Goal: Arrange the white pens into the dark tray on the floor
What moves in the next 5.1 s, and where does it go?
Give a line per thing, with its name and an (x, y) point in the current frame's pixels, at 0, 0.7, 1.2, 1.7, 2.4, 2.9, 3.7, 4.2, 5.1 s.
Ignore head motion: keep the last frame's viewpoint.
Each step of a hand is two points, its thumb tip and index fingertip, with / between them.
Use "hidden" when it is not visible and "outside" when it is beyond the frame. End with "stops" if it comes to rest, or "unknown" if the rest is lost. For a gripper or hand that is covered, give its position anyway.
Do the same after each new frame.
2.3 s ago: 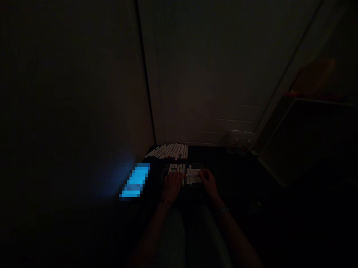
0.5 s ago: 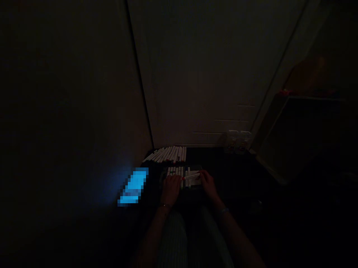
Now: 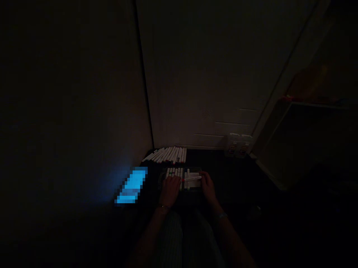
white pen with red band: (190, 179) (190, 179) (191, 178) (191, 178) (197, 175) (206, 173) (206, 173) (205, 171) (203, 171)
left hand: (180, 183)/(182, 179) (179, 184)/(182, 180) (180, 183)/(182, 180) (181, 183)/(183, 181) (180, 184)/(181, 178) (182, 186)/(183, 175) (197, 181)/(196, 170) (194, 179)/(193, 169) (188, 192)/(186, 176)
right hand: (204, 176)/(200, 173) (202, 176)/(199, 174) (203, 176)/(199, 175) (201, 176)/(199, 176) (208, 176)/(207, 176) (218, 178)/(216, 180) (219, 178)/(217, 176) (217, 176)/(213, 175) (216, 175)/(212, 175)

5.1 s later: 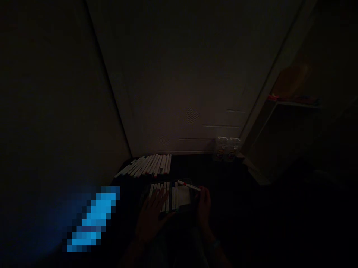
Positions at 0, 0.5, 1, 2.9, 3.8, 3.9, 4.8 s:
white pen with red band: (189, 185) (183, 188) (178, 195) (174, 195) (178, 193) (175, 192) (173, 193)
left hand: (172, 213)/(170, 193) (169, 196)/(166, 182) (167, 200)/(169, 195) (162, 199)/(164, 192) (164, 200)/(166, 196) (163, 201)/(166, 195) (160, 198)/(159, 192)
right hand: (204, 190)/(199, 189) (198, 190)/(193, 188) (192, 192)/(187, 190) (188, 191)/(183, 189) (192, 187)/(186, 185) (191, 188)/(186, 186) (185, 190)/(183, 188)

